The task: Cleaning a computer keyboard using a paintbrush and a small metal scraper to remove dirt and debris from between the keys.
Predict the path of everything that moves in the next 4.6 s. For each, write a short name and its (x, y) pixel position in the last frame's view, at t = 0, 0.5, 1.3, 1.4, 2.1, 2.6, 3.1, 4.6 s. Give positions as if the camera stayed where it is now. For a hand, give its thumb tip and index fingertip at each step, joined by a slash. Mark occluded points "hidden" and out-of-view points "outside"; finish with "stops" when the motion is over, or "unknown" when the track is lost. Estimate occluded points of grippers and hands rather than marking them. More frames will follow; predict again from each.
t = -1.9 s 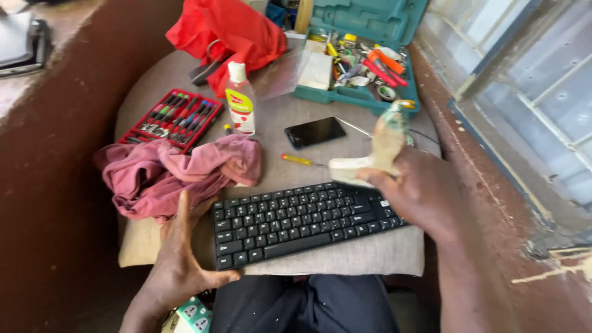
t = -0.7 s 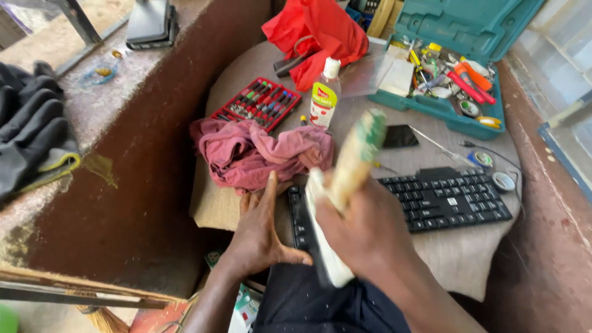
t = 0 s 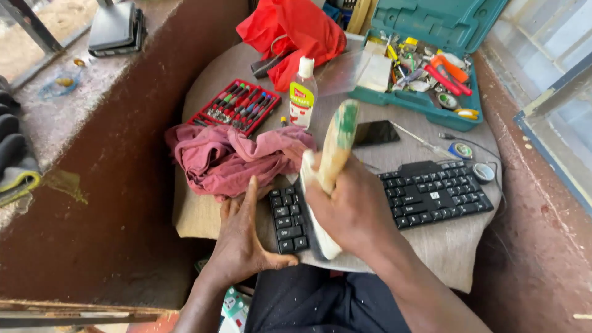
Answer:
wide wooden paintbrush: (326, 183) (349, 211) (358, 149) (372, 182) (440, 217) (451, 200) (463, 204) (576, 243)
black computer keyboard: (387, 205) (389, 204) (380, 208) (381, 209) (368, 209) (367, 209) (359, 211) (346, 223)
left hand: (298, 265)/(250, 176) (295, 263)/(249, 177) (291, 262)/(249, 175) (292, 263)/(249, 177) (287, 264)/(250, 175) (284, 264)/(249, 177) (279, 263)/(248, 177) (258, 264)/(247, 179)
right hand: (309, 177)/(312, 160) (336, 209)/(334, 189) (351, 139)/(356, 125) (361, 175)/(355, 159) (422, 211)/(415, 194) (434, 190)/(421, 180) (448, 196)/(437, 183) (565, 229)/(554, 219)

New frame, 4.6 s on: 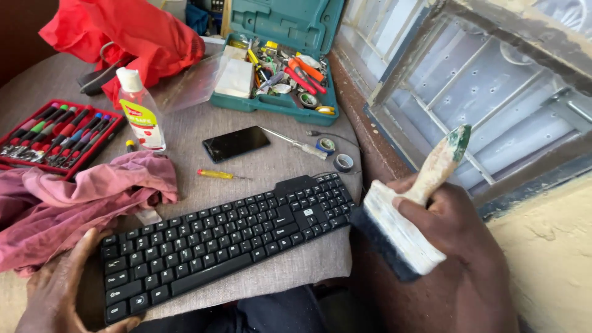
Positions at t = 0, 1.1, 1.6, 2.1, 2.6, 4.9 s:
wide wooden paintbrush: (409, 213) (423, 208) (421, 227) (197, 195) (351, 164) (15, 284)
black computer keyboard: (236, 240) (235, 242) (236, 242) (238, 239) (240, 239) (253, 235)
left hand: (133, 323)/(93, 224) (130, 318)/(97, 224) (137, 317)/(103, 225) (111, 307)/(91, 230) (141, 317)/(102, 222) (73, 260)/(93, 257)
right hand: (399, 203)/(393, 195) (412, 198)/(404, 188) (409, 218)/(400, 207) (208, 218)/(210, 200) (338, 157)/(354, 158) (61, 281)/(74, 263)

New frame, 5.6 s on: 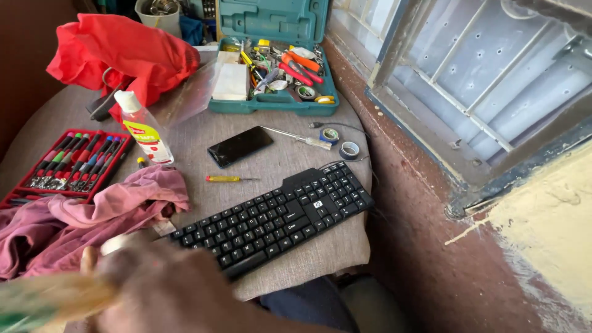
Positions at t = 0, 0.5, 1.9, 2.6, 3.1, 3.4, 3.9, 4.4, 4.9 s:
wide wooden paintbrush: (83, 285) (368, 161) (158, 251) (223, 173) (155, 204) (422, 171) (235, 312) (441, 204) (441, 211)
black computer keyboard: (263, 227) (256, 239) (274, 230) (263, 233) (270, 231) (262, 236) (256, 225) (252, 228) (250, 226)
left hand: (93, 255)/(48, 253) (171, 322)/(88, 242) (177, 326)/(83, 253) (177, 321)/(87, 244) (176, 324)/(92, 248) (174, 324)/(97, 243) (147, 304)/(109, 229) stops
right hand: (132, 287)/(131, 261) (349, 151)/(359, 157) (188, 259)/(184, 245) (220, 165)/(235, 168) (165, 202)/(172, 200) (421, 153)/(426, 157) (229, 295)/(251, 277) (436, 203)/(443, 201) (437, 211)/(445, 209)

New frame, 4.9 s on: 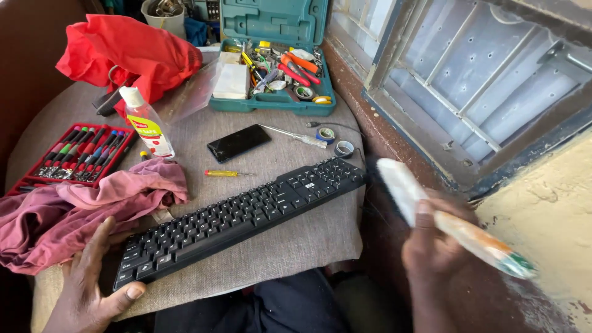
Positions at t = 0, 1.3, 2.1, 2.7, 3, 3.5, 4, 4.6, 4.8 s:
wide wooden paintbrush: (421, 205) (287, 247) (225, 217) (322, 163) (105, 209) (112, 232) (348, 159) (342, 176) (314, 149)
black computer keyboard: (244, 219) (251, 211) (253, 229) (253, 231) (259, 226) (254, 224) (244, 226) (248, 238) (248, 237)
left hand: (140, 286)/(109, 216) (148, 290)/(108, 220) (164, 314)/(102, 228) (166, 312)/(90, 229) (161, 315)/(95, 235) (164, 311)/(85, 233) (167, 313)/(80, 234) (168, 314)/(82, 233) (165, 315)/(88, 233)
right hand: (417, 205)/(425, 203) (280, 250)/(300, 242) (246, 223)/(255, 216) (309, 157)/(326, 167) (111, 232)/(137, 217) (150, 226)/(148, 213) (328, 144)/(341, 134) (330, 157)/(333, 156) (302, 163)/(319, 159)

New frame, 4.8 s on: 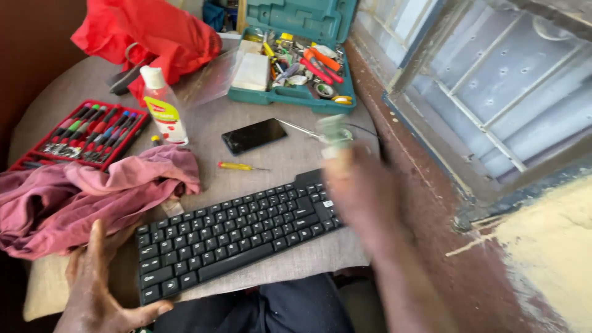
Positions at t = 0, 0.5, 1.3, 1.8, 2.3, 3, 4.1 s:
wide wooden paintbrush: (337, 150) (398, 156) (328, 145) (157, 204) (359, 166) (338, 198) (243, 209)
black computer keyboard: (257, 233) (256, 227) (259, 229) (270, 223) (267, 224) (265, 226) (270, 236)
left hand: (167, 306)/(95, 217) (162, 304)/(94, 214) (164, 303)/(99, 214) (170, 304)/(102, 219) (175, 304)/(97, 219) (178, 309)/(89, 224) (178, 309)/(95, 223)
right hand: (324, 163)/(341, 160) (387, 139)/(391, 141) (330, 141)/(334, 136) (162, 195)/(163, 200) (358, 161)/(352, 160) (332, 192)/(332, 191) (244, 202)/(251, 189)

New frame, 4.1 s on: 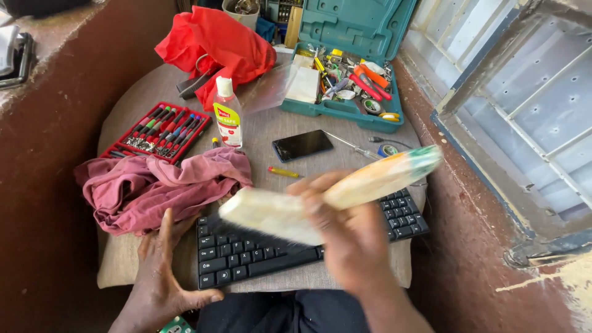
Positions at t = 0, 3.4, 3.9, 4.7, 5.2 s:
wide wooden paintbrush: (301, 209) (271, 88) stops
black computer keyboard: (313, 240) (326, 231) (310, 239) (311, 233) (310, 244)
left hand: (223, 297)/(166, 208) (203, 254)/(178, 212) (212, 293)/(170, 222) (224, 304)/(181, 209) (231, 329)/(178, 233)
right hand: (310, 202)/(314, 191) (360, 86)/(361, 85) (367, 106)/(371, 111) (367, 258)/(362, 243) (361, 265)/(360, 263)

